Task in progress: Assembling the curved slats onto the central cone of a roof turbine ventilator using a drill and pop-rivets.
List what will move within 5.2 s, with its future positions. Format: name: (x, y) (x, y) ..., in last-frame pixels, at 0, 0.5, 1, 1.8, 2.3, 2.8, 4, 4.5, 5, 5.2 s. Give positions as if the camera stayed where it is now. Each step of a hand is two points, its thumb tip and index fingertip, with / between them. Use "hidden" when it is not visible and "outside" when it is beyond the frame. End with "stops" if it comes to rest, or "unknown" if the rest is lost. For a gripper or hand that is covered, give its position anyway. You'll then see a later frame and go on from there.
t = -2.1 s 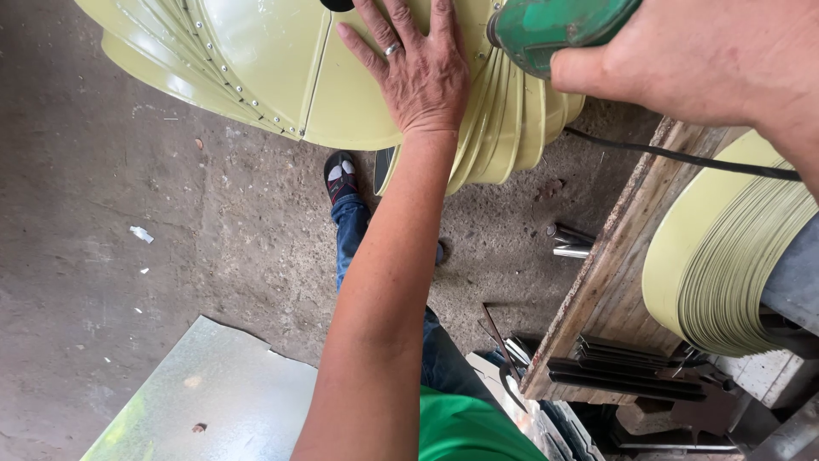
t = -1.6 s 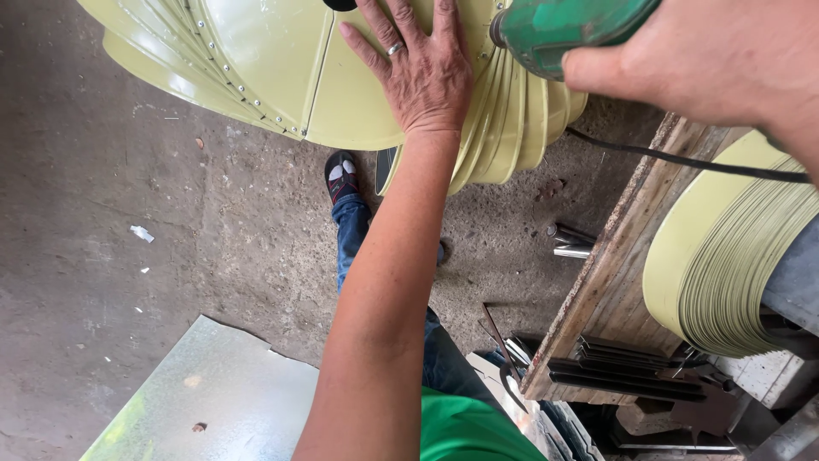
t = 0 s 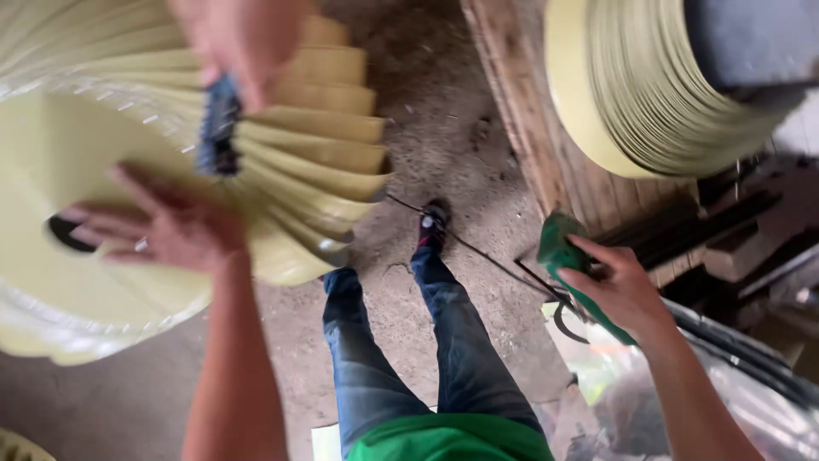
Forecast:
green electric drill: (569, 262) (649, 219) (623, 220) stops
partly assembled yellow-green turbine ventilator: (128, 192) (208, 155) (201, 159) (191, 165) (129, 194) (103, 265) (98, 243) (118, 203) (68, 195) (89, 183)
curved yellow-green metal slat: hidden hidden (555, 141) (547, 166) (519, 244) (479, 352) (313, 278) (348, 236) (346, 275) (347, 260)
left hand: (162, 184)/(108, 168) (111, 203)/(109, 200) unknown
right hand: (566, 275)/(572, 240) (586, 236)/(620, 223) (657, 202)/(636, 210) (638, 211)/(627, 213) unknown

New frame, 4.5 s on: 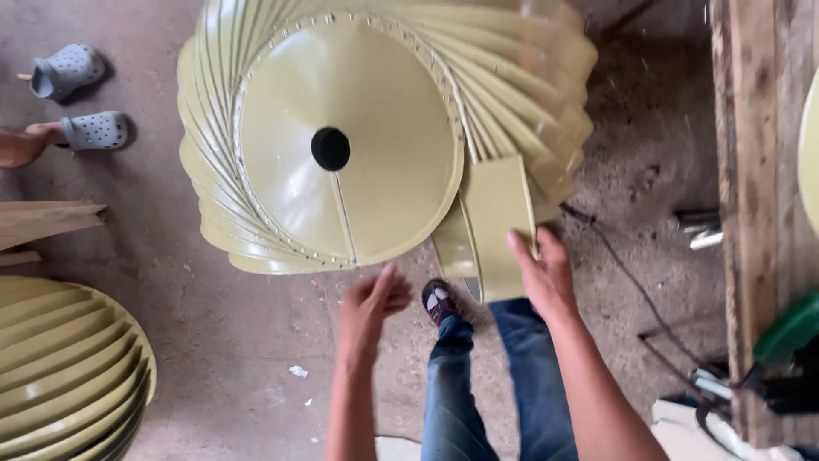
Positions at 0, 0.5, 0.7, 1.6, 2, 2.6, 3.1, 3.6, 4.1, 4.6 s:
partly assembled yellow-green turbine ventilator: (365, 134) (350, 114) (357, 113) (337, 99) (333, 94) (336, 111) (326, 142) (331, 139) (333, 132) (340, 123)
curved yellow-green metal slat: (499, 230) (493, 261) (509, 245) (504, 157) (489, 111) (558, 183) (531, 204) (510, 177) (488, 173) (480, 177)
left hand: (380, 268)/(393, 277) (234, 63)/(211, 65) (238, 29)/(213, 40) (196, 61)/(200, 91) (207, 92)/(209, 123) (263, 162)/(267, 173) (385, 220)/(404, 205) (391, 200)/(403, 190) (397, 196)/(402, 189) (402, 192)/(404, 186)
right hand: (508, 242)/(513, 223) (515, 238)/(534, 206) (511, 212)/(521, 195) (485, 105)/(520, 104) (455, 53)/(470, 51) (576, 146)/(569, 143) (535, 175)/(542, 141) (507, 174)/(520, 122) (474, 154)/(479, 104) (460, 143)/(464, 91)

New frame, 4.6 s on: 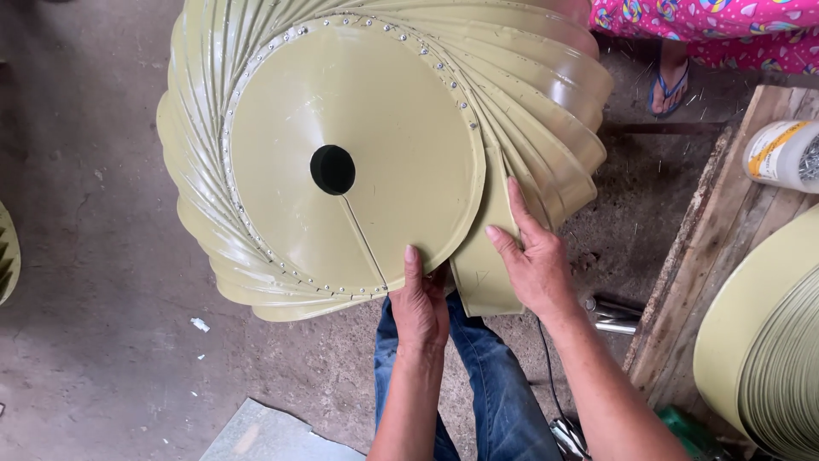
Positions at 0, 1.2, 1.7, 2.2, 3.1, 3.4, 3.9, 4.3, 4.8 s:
partly assembled yellow-green turbine ventilator: (365, 147) (365, 136) (358, 123) (355, 130) (354, 158) (359, 160) (363, 150) (370, 146) (372, 145)
curved yellow-green metal slat: (486, 250) (523, 268) (511, 262) (525, 298) (527, 277) (521, 257) (493, 245) stops
left hand: (409, 251)/(407, 231) (179, 61)/(181, 110) (149, 39)/(160, 89) (156, 74)/(125, 82) (413, 259)/(428, 245) (421, 252)/(426, 237) (429, 249)/(418, 229) (438, 247)/(416, 227) (435, 247)/(418, 229)
right hand: (490, 231)/(514, 178) (528, 235)/(538, 208) (528, 241)/(541, 223) (558, 291)/(568, 259) (535, 294)/(568, 253) (528, 274)/(562, 231) (497, 256)/(525, 211) (495, 248)/(524, 202) (497, 238)/(520, 192)

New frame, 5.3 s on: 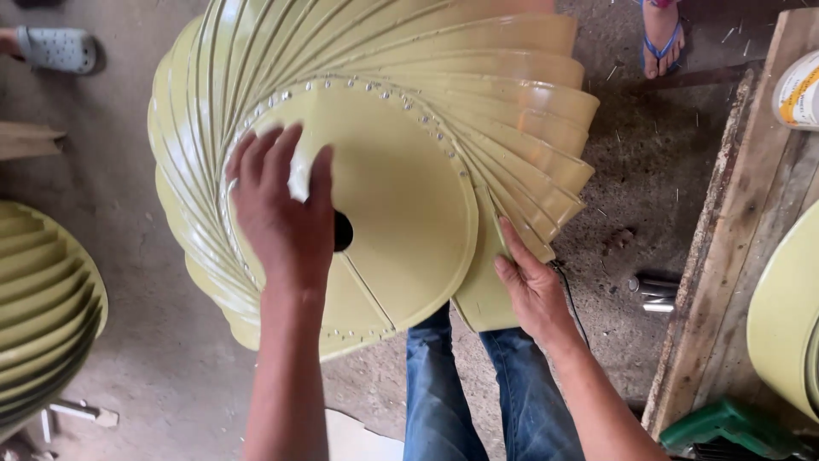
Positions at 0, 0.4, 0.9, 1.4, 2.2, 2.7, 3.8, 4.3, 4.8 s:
partly assembled yellow-green turbine ventilator: (358, 173) (360, 149) (376, 139) (380, 134) (388, 132) (383, 126) (372, 137) (371, 136) (376, 130)
curved yellow-green metal slat: (486, 275) (492, 268) (495, 278) (495, 259) (490, 270) (493, 275) (518, 241) (498, 259) (486, 261)
left hand: (344, 171)/(317, 148) (553, 266)/(538, 213) (501, 187)/(468, 124) (500, 221)/(482, 222) (353, 64)/(318, 20) (353, 61)/(319, 21) (355, 58)/(321, 18) (356, 53)/(319, 14) (352, 52)/(317, 10)
right hand: (498, 263)/(506, 221) (505, 259)/(512, 223) (505, 262)/(509, 228) (516, 258)/(511, 226) (497, 242)/(506, 207) (498, 237)/(506, 203) (537, 234)/(545, 200) (502, 236)/(509, 202) (489, 230)/(497, 197)

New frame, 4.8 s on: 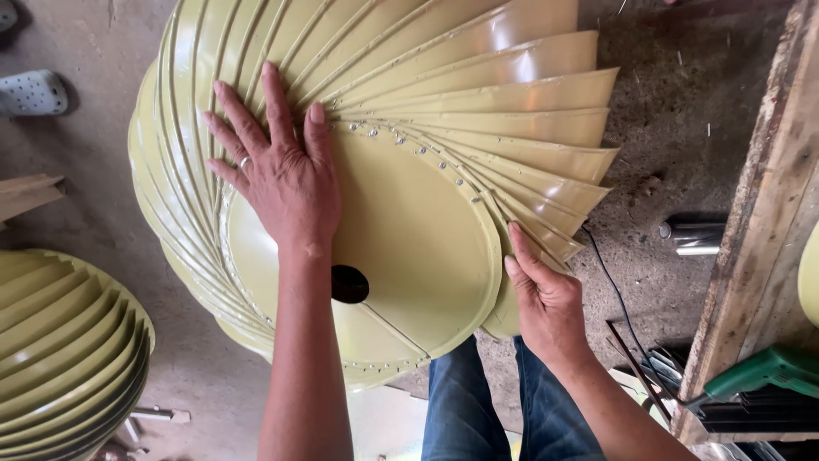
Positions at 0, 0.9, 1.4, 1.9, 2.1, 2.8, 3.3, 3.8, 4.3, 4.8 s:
partly assembled yellow-green turbine ventilator: (362, 182) (353, 190) (351, 188) (352, 190) (348, 193) (331, 272) (327, 277) (340, 282) (331, 252) (332, 254)
curved yellow-green metal slat: (507, 292) (509, 291) (514, 287) (507, 291) (506, 293) (491, 315) (479, 293) (485, 292) (482, 316) (486, 309)
left hand: (316, 110)/(266, 69) (316, 112)/(265, 73) (313, 111)/(263, 71) (312, 108)/(260, 68) (311, 111)/(259, 71) (348, 285)/(339, 290) (390, 259)/(361, 237) (397, 295)/(381, 280) (414, 358)/(431, 325) (412, 352)/(438, 323)
right hand: (505, 267)/(508, 230) (510, 263)/(508, 224) (510, 260)/(504, 223) (503, 259)/(501, 224) (503, 260)/(501, 225) (494, 257)/(495, 215) (563, 277)/(554, 257) (504, 284)/(527, 237) (506, 267)/(483, 240) (496, 254)/(471, 232)

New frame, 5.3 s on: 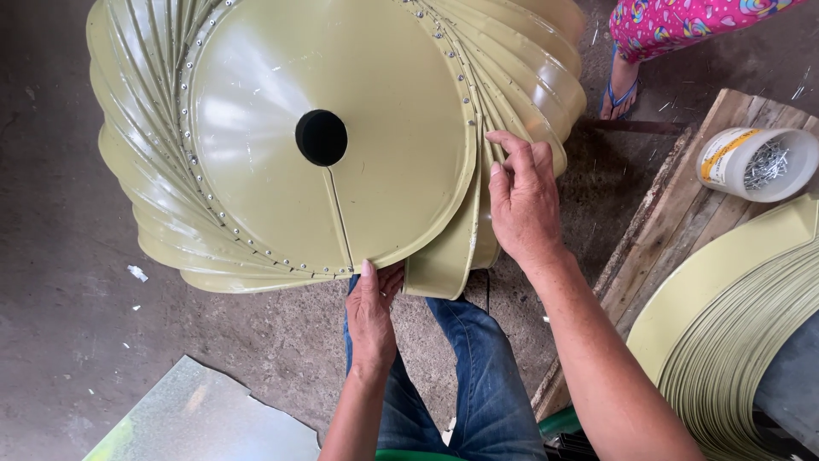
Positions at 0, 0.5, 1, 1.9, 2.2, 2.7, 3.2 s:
partly assembled yellow-green turbine ventilator: (330, 128) (331, 126) (328, 133) (329, 147) stops
curved yellow-green metal slat: (448, 246) (449, 253) (449, 253) (449, 253) (449, 253) (448, 261) (456, 261)
left hand: (363, 266)/(393, 253) (364, 262)/(393, 250) (362, 265)/(391, 250) (361, 268)/(393, 255) (362, 267)/(393, 254) (406, 270)/(409, 259) (423, 270)/(420, 251)
right hand: (496, 169)/(492, 133) (495, 173)/(482, 147) (484, 205)/(470, 181) (449, 268)/(425, 244) (456, 255)/(458, 230) (442, 242)/(486, 190) (455, 238)/(490, 182)

